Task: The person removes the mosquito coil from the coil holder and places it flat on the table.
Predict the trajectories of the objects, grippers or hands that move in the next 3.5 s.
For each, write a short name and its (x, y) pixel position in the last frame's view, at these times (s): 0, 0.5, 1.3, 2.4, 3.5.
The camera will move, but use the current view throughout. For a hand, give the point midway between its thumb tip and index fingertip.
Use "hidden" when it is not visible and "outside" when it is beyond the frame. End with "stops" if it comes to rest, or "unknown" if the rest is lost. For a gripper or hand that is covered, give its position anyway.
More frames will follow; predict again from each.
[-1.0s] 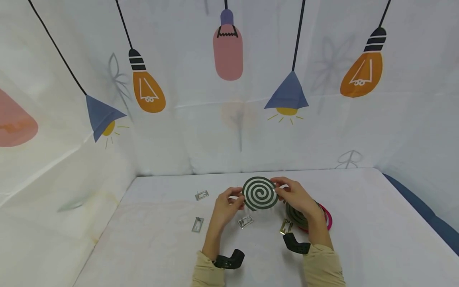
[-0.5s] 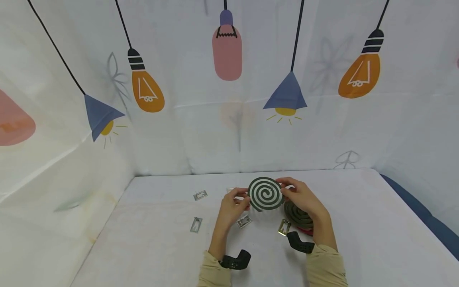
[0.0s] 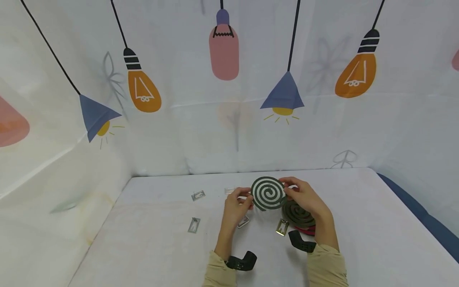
green spiral mosquito coil: (268, 193) (275, 195) (285, 198) (293, 203) (296, 207)
left hand: (253, 195) (261, 198) (271, 202) (279, 207) (281, 211)
right hand: (284, 187) (291, 187) (300, 189) (307, 195) (307, 197)

